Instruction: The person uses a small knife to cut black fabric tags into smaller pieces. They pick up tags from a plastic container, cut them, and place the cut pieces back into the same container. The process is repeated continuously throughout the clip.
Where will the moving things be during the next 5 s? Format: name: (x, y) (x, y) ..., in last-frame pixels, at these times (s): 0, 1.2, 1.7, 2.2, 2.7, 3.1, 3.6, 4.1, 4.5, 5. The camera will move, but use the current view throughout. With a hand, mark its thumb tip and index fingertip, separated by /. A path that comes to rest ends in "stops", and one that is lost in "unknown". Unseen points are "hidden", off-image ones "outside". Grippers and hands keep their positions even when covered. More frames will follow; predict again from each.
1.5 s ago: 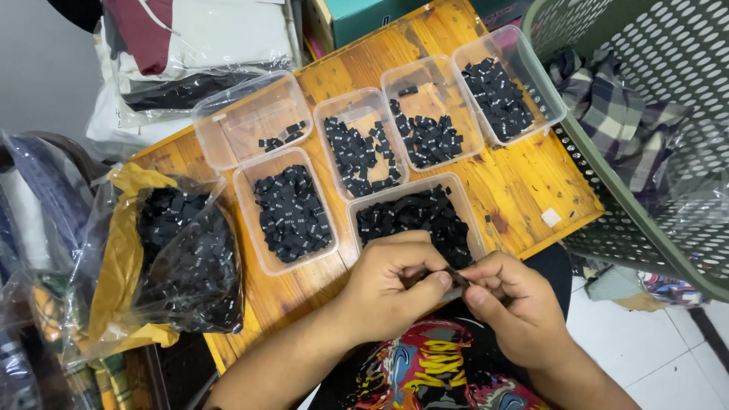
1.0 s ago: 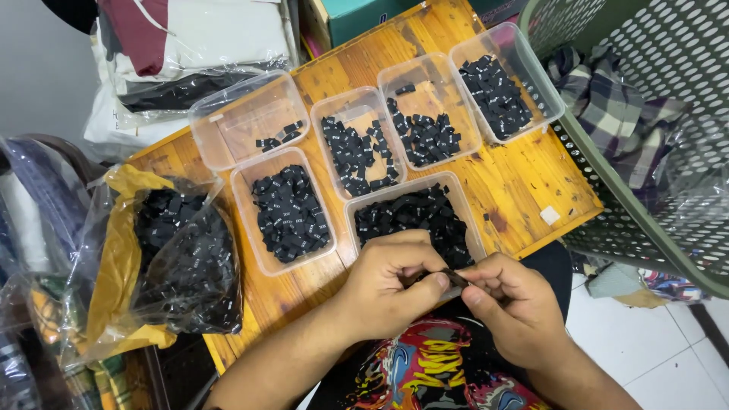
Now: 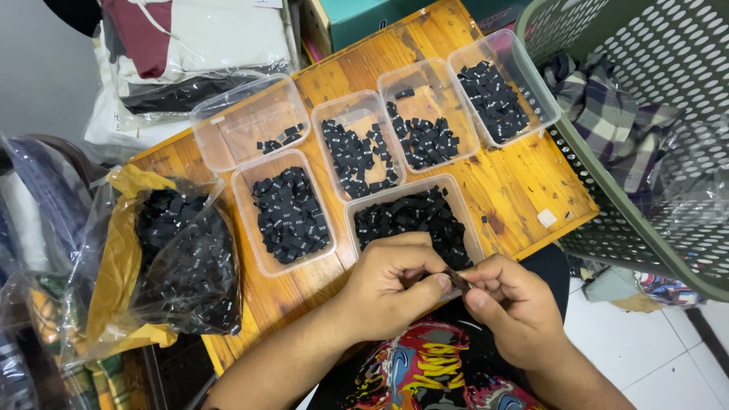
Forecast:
small black thread snips: (467, 287) (473, 286) (473, 287) (474, 288) (497, 261) (494, 261) (477, 284) (471, 283) stops
black fabric tag: (450, 273) (449, 274) (450, 277) (450, 276) (455, 256) (457, 254) (459, 273) stops
left hand: (449, 275)/(449, 289) (450, 274)/(446, 289) (448, 276)/(443, 292) (449, 277)/(442, 294) (454, 263)/(466, 258) (459, 264)/(469, 252) (452, 270)/(460, 284) (456, 277)/(458, 289) stops
right hand: (473, 293)/(463, 286) (465, 291)/(460, 283) (465, 292)/(459, 282) (466, 289)/(459, 284) (481, 276)/(472, 255) (459, 267)/(456, 265) (487, 290)/(461, 291) (480, 285)/(459, 294) stops

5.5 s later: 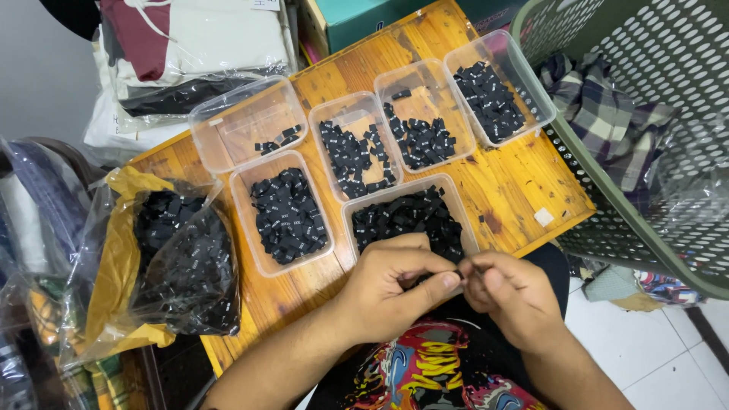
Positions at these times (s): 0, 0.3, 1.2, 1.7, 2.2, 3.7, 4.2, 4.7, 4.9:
small black thread snips: (467, 277) (485, 259) (484, 243) (484, 245) (488, 259) (457, 260) stops
black fabric tag: (458, 271) (449, 242) (446, 244) (441, 237) (453, 253) (445, 246) stops
left hand: (456, 276)/(461, 278) (443, 246)/(451, 246) (440, 242)/(442, 244) (435, 240)/(440, 243) (447, 245)/(453, 250) (438, 248)/(442, 252) (436, 247)/(442, 259) stops
right hand: (489, 276)/(461, 272) (453, 268)/(455, 245) (465, 256)/(452, 252) (459, 261)/(444, 249) (461, 272)/(462, 267) (468, 270)/(442, 271) (464, 262)/(441, 275) stops

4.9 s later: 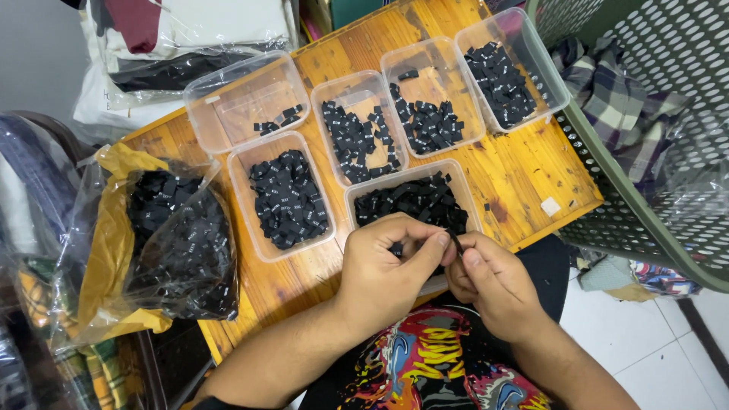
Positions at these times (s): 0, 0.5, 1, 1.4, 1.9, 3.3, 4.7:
right hand: (468, 253)/(443, 263) (465, 255)/(449, 269) (464, 254)/(448, 265) (464, 256)/(450, 268) (464, 255)/(450, 265) (468, 258)/(457, 275) (470, 259)/(454, 274)

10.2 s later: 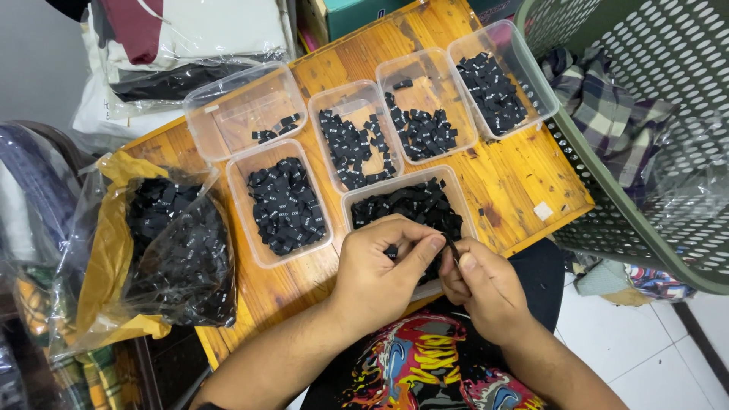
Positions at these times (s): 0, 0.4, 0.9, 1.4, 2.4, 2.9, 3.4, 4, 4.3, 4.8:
small black thread snips: (453, 249) (451, 247) (495, 235) (514, 229) (473, 264) (489, 245) (500, 236) (519, 228) (521, 230) (527, 233)
left hand: (439, 238)/(441, 243) (438, 238)/(440, 240) (427, 222)/(434, 220) (256, 184)/(266, 204) (452, 239)/(449, 239) (395, 216)/(412, 211) (392, 228)/(399, 231) (452, 244)/(450, 254) (455, 255)/(441, 254) (444, 243)/(443, 246)
right hand: (464, 257)/(446, 277) (460, 256)/(446, 276) (514, 229)/(470, 240) (540, 225)/(492, 228) (451, 266)/(461, 248) (468, 245)/(477, 229) (484, 219)/(468, 218) (500, 214)/(493, 209) (502, 221)/(497, 215) (493, 226)/(490, 218)

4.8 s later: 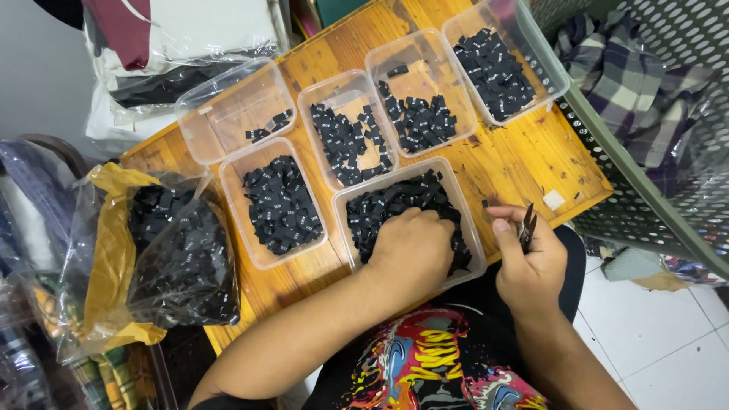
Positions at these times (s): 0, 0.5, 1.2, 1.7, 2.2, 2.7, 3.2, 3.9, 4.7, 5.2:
small black thread snips: (527, 229) (481, 260) (495, 230) (502, 242) (496, 245) (491, 243) (478, 252) (482, 232) (496, 247) (495, 245)
black fabric tag: hidden (437, 249) (461, 234) (464, 247) (457, 248) (450, 247) (437, 245) (437, 238) (442, 255) (444, 257)
left hand: (441, 240)/(440, 244) (428, 253)/(428, 249) (390, 402)/(374, 386) (459, 308)/(459, 277) (432, 257)/(444, 233) (439, 257)/(441, 236) (429, 242)/(430, 247) (432, 246)/(435, 238) (430, 260)/(435, 263) (431, 258)/(435, 265)
right hand: (491, 223)/(488, 213) (449, 254)/(442, 238) (464, 241)/(467, 238) (468, 257)/(471, 247) (465, 248)/(461, 247) (461, 249)/(458, 248) (492, 253)/(452, 248) (472, 253)/(457, 248) (453, 259)/(453, 254) (461, 256)/(454, 252)

